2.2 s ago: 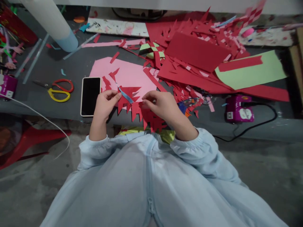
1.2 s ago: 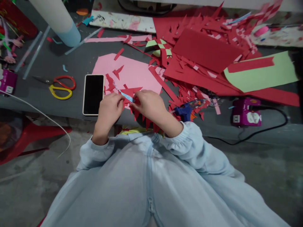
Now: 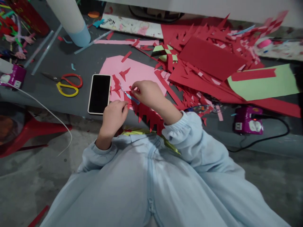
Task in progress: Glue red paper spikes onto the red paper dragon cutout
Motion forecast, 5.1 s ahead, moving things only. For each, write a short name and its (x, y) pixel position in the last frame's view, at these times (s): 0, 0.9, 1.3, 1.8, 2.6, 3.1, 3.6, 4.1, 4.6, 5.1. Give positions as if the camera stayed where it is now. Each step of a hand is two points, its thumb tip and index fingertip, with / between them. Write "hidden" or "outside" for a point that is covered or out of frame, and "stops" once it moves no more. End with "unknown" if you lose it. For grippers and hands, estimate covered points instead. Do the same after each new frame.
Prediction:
red spiky paper cutout with hanging loop: (141, 108) (143, 105) (178, 70) (207, 40) (183, 39) (170, 55) (171, 45) (177, 31) (185, 14) (164, 48)
left hand: (126, 106)/(128, 104) (118, 94)/(123, 97) (139, 22)/(150, 30) unknown
right hand: (134, 91)/(131, 90) (143, 71)/(144, 75) unknown

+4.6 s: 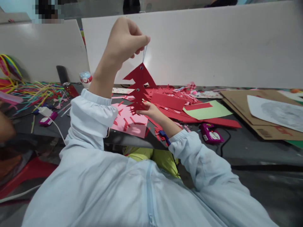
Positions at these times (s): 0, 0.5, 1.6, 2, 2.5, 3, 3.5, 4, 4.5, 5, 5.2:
red spiky paper cutout with hanging loop: (140, 89) (139, 98) (134, 117) (134, 120) (133, 120) (133, 119) (135, 119) (134, 114) stops
blue hot glue gun: (164, 136) (164, 136) (164, 136) (164, 136) (164, 136) (164, 136) (164, 136) (164, 136) (164, 136) (170, 133) (170, 134)
left hand: (147, 43)/(142, 50) (134, 63)/(129, 65) unknown
right hand: (135, 113)/(135, 108) (142, 122)/(145, 120) (140, 132)/(141, 130) (142, 133)/(140, 130) (144, 134)/(142, 131) (145, 134)/(142, 130) (149, 134)/(145, 131) (154, 136)/(153, 137) (173, 136)/(174, 140) (170, 142)/(177, 143) (171, 142)/(175, 144)

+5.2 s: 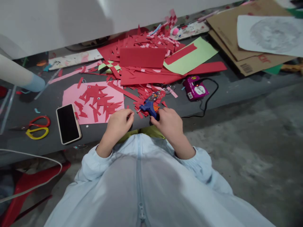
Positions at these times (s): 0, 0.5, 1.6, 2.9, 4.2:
blue hot glue gun: (150, 108) (160, 110) (171, 109) (165, 110) (165, 110)
left hand: (132, 115)/(133, 117) (137, 109)/(138, 111) (146, 114)/(144, 117) (120, 128)/(119, 119) (120, 123)/(120, 124)
right hand: (152, 117)/(157, 118) (164, 119)/(167, 120) (174, 117)/(177, 118) (128, 118)/(121, 115) (134, 118)/(128, 120)

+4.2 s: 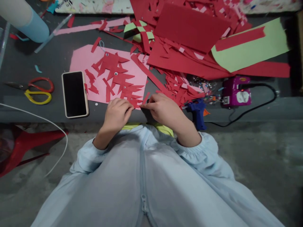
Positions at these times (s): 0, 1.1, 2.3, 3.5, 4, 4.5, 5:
red spiky paper cutout with hanging loop: (118, 79) (117, 78) (115, 80) (131, 92) (129, 92) (126, 93) (128, 87)
left hand: (132, 107)/(131, 109) (135, 109)/(133, 100) (121, 101)/(120, 92) (120, 86)/(114, 75) (109, 81)/(105, 69) (105, 84)/(101, 70) (108, 74)/(107, 62)
right hand: (150, 106)/(141, 106) (160, 99)/(154, 101) (139, 93)/(131, 92) (144, 86)/(144, 88) (139, 72)/(135, 68) (143, 72)/(136, 71) (145, 70)/(138, 65)

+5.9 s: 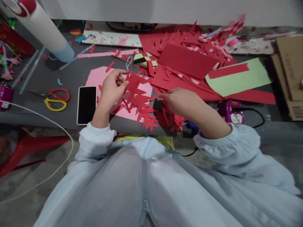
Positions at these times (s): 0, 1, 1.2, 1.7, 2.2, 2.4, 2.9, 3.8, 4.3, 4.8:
red spiky paper cutout with hanging loop: (139, 98) (135, 97) (134, 96) (137, 97) (132, 101) (130, 105) (131, 104) stops
thin red paper strip: hidden hidden (132, 110) (141, 132) (157, 115) hidden hidden hidden hidden hidden
left hand: (125, 83)/(127, 74) (127, 82)/(127, 70) (126, 82)/(126, 70) (132, 77)/(129, 66) (115, 89)/(115, 75) (111, 92)/(112, 79) (114, 90)/(116, 78) (121, 118)/(124, 110) (115, 113)/(115, 104) (127, 111)/(126, 102)
right hand: (168, 101)/(160, 99) (133, 100)/(135, 99) (130, 111)/(132, 111) (141, 126)/(143, 128) (158, 109)/(158, 111) (159, 103)/(147, 104) (170, 111)/(154, 111) (161, 89)/(157, 86) (160, 100)/(152, 100) (142, 94)/(136, 92)

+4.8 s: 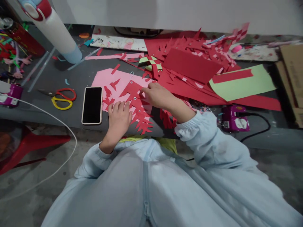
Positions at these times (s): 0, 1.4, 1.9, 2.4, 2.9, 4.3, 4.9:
left hand: (131, 111)/(130, 103) (135, 115)/(137, 109) (134, 114)/(135, 106) (122, 112)/(122, 104) (101, 107)/(88, 100) (103, 107)/(90, 97) (140, 130)/(147, 124)
right hand: (146, 96)/(140, 93) (145, 95)/(146, 93) (148, 94)/(143, 91) (159, 101)/(153, 95) (174, 127)/(166, 121) (146, 138)/(146, 126) (161, 124)/(153, 112)

